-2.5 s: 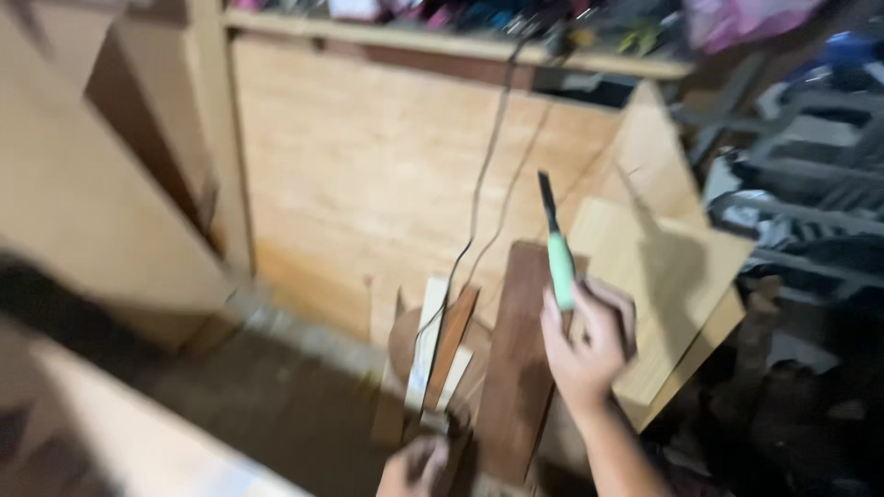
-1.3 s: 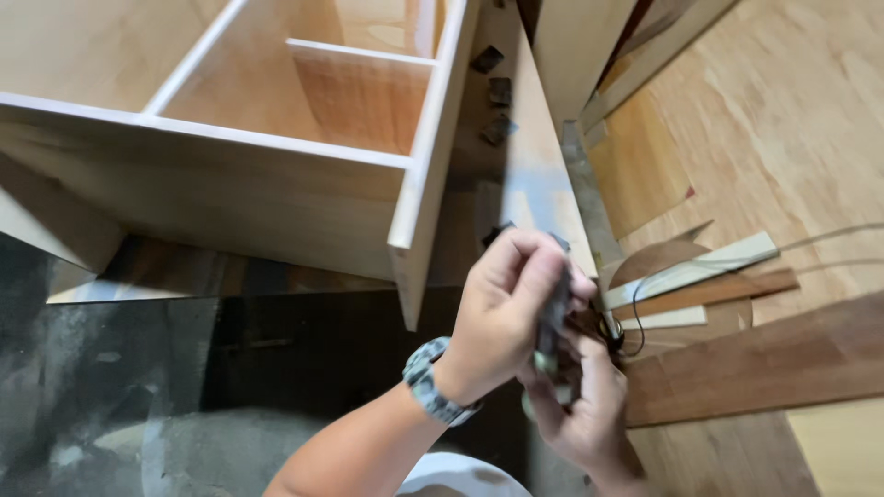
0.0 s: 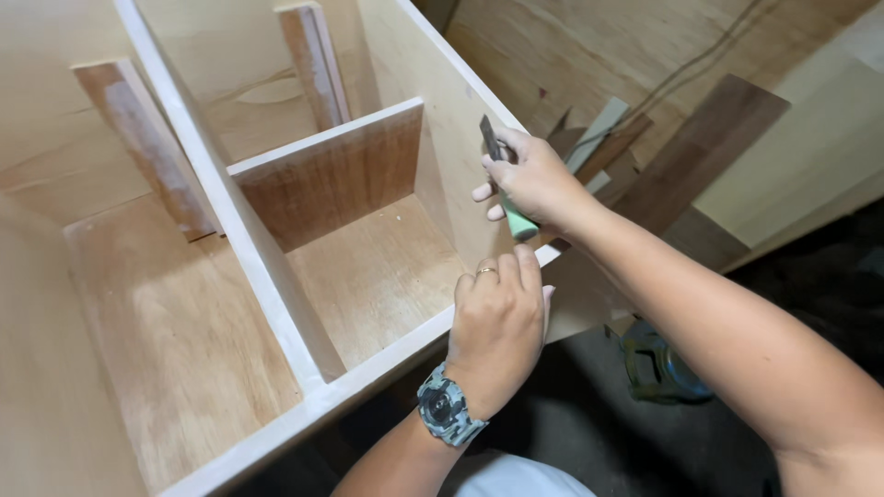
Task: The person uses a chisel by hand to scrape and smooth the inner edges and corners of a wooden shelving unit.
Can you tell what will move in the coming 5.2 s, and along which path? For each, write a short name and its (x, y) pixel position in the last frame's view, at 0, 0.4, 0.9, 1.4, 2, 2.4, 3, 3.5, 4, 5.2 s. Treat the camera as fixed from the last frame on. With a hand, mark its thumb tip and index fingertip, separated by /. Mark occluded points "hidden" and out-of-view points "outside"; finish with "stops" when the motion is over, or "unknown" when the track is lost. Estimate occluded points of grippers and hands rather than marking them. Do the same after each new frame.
green-handled chisel: (504, 185) (493, 166) (486, 161) (478, 153) stops
left hand: (547, 287)/(520, 249) (542, 299)/(518, 249) (529, 287)/(512, 254) (515, 286)/(508, 279) (512, 294)/(507, 283) (510, 294)/(509, 284) (508, 297)/(513, 290) stops
right hand: (482, 161)/(479, 135) (480, 140)/(490, 113) (479, 135)/(484, 111) (472, 122)/(475, 106) (477, 130)/(474, 94) (478, 129)/(464, 93) (477, 129)/(467, 91) (480, 132)/(462, 95) (480, 128)/(471, 95) (474, 124)/(466, 93)

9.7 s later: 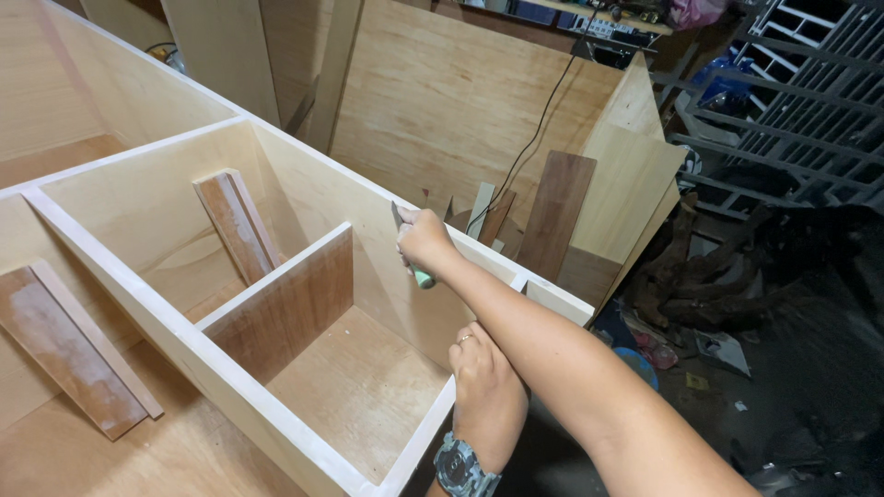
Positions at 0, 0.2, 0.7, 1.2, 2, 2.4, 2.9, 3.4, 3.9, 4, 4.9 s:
green-handled chisel: (409, 247) (414, 247) (409, 245) (409, 246) (412, 248) (410, 242) (454, 263) (430, 243) (415, 242) (412, 242) (403, 237)
left hand: (493, 361)/(486, 344) (493, 360)/(489, 349) (494, 363)/(487, 344) (490, 363)/(492, 353) (491, 360)/(497, 357) (497, 356)/(493, 350) (514, 357)/(484, 340) (502, 345)/(476, 327) (495, 350)/(484, 347) (493, 357)/(492, 356) (497, 364)/(489, 349)
right hand: (407, 231)/(397, 208) (414, 233)/(398, 208) (406, 229)/(388, 210) (409, 231)/(399, 211) (408, 228)/(392, 209) (406, 223)/(390, 205) (435, 254)/(425, 229) (419, 232)/(416, 213) (401, 229)/(397, 212) (411, 232)/(383, 213) (400, 225)/(386, 202)

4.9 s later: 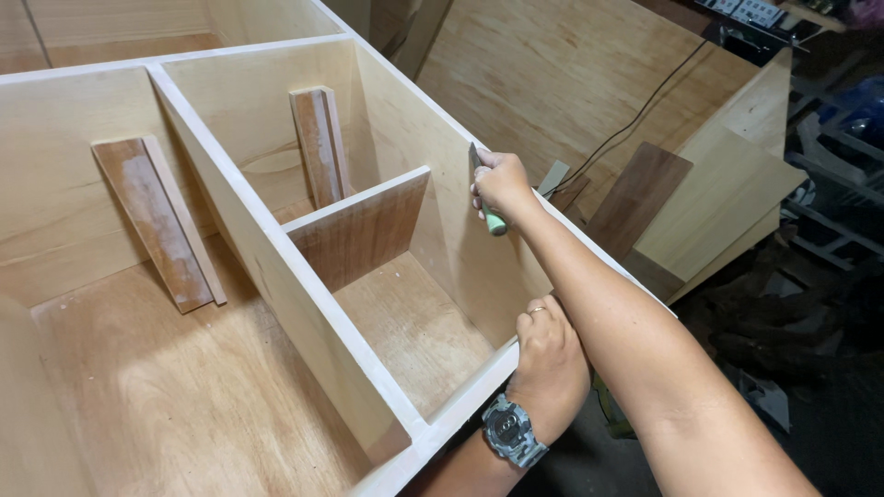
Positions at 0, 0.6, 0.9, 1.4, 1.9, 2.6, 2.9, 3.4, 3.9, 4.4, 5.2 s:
green-handled chisel: (483, 189) (488, 196) (486, 194) (483, 189) (489, 193) (557, 226) (621, 246) (635, 214) (592, 202) (587, 196) (579, 196)
left hand: (558, 339)/(551, 323) (555, 337)/(559, 337) (555, 337)/(557, 337) (552, 336)/(555, 332) (557, 334)/(547, 325) (578, 335)/(557, 317) (587, 344)/(559, 299) (593, 308)/(559, 311) (438, 131)/(421, 147) (447, 146)/(430, 155) (441, 150)/(409, 156)
right hand: (485, 175)/(475, 149) (492, 184)/(486, 155) (489, 182)/(483, 153) (484, 174)/(478, 147) (489, 178)/(480, 151) (548, 211)/(526, 174) (616, 263)/(594, 212) (637, 227)/(609, 192) (591, 199)/(573, 173) (586, 192)/(566, 167) (580, 192)/(560, 167)

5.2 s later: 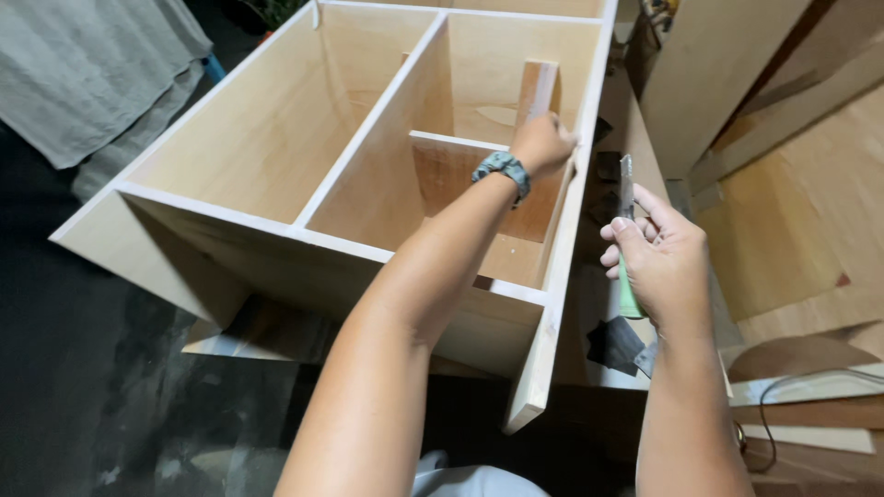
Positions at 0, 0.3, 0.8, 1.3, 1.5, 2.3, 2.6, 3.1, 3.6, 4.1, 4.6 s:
green-handled chisel: (627, 232) (631, 248) (622, 257) (632, 238) (614, 246) (259, 379) (206, 404) (244, 379) (325, 372) (372, 313) (376, 208)
left hand: (580, 138)/(559, 135) (558, 142)/(559, 156) (573, 130)/(565, 140) (583, 145)/(571, 168) (550, 159)/(556, 157) (231, 323)/(253, 300) (165, 355)/(180, 358) (221, 356)/(225, 382) (288, 345)/(298, 387) (321, 304)/(319, 292) (276, 189)/(282, 195)
right hand: (621, 222)/(629, 189) (625, 234)/(634, 203) (615, 245)/(624, 214) (624, 227)/(637, 186) (599, 237)/(607, 186) (248, 382)/(243, 339) (191, 410)/(183, 373) (226, 377)/(222, 341) (308, 377)/(299, 338) (368, 310)/(363, 269) (370, 198)/(385, 165)

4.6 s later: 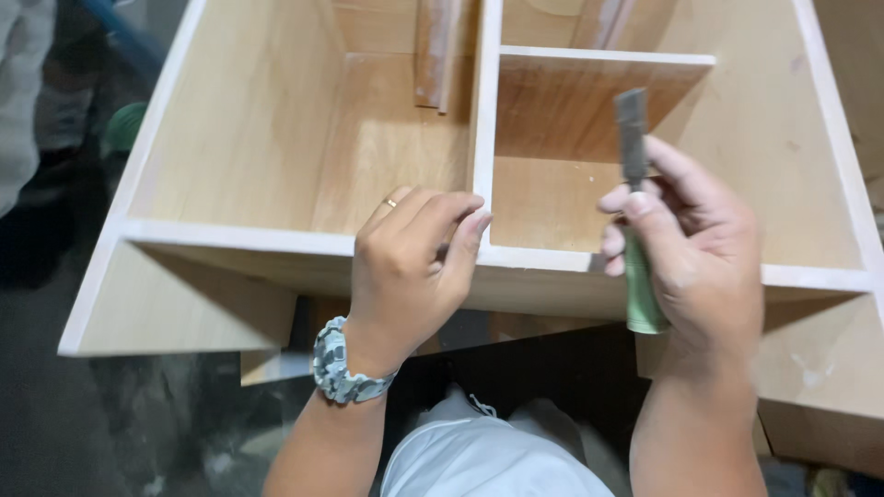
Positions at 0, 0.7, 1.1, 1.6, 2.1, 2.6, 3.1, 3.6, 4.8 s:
green-handled chisel: (637, 207) (631, 203) (639, 149) (571, 89) (527, 78) stops
left hand: (477, 209)/(478, 214) (504, 220)/(485, 188) (511, 218)/(488, 184) (556, 219)/(524, 170) (593, 211)/(550, 179) (595, 209)/(548, 185) (596, 216)/(548, 196) (596, 217)/(549, 195) (601, 222)/(546, 211)
right hand: (632, 195)/(630, 133) (620, 190)/(627, 133) (629, 134)/(610, 81) (574, 93)/(565, 99) (534, 89)/(529, 93) (543, 86)/(537, 96) (533, 88)/(524, 90) (542, 90)/(536, 97) (535, 89)/(527, 96)

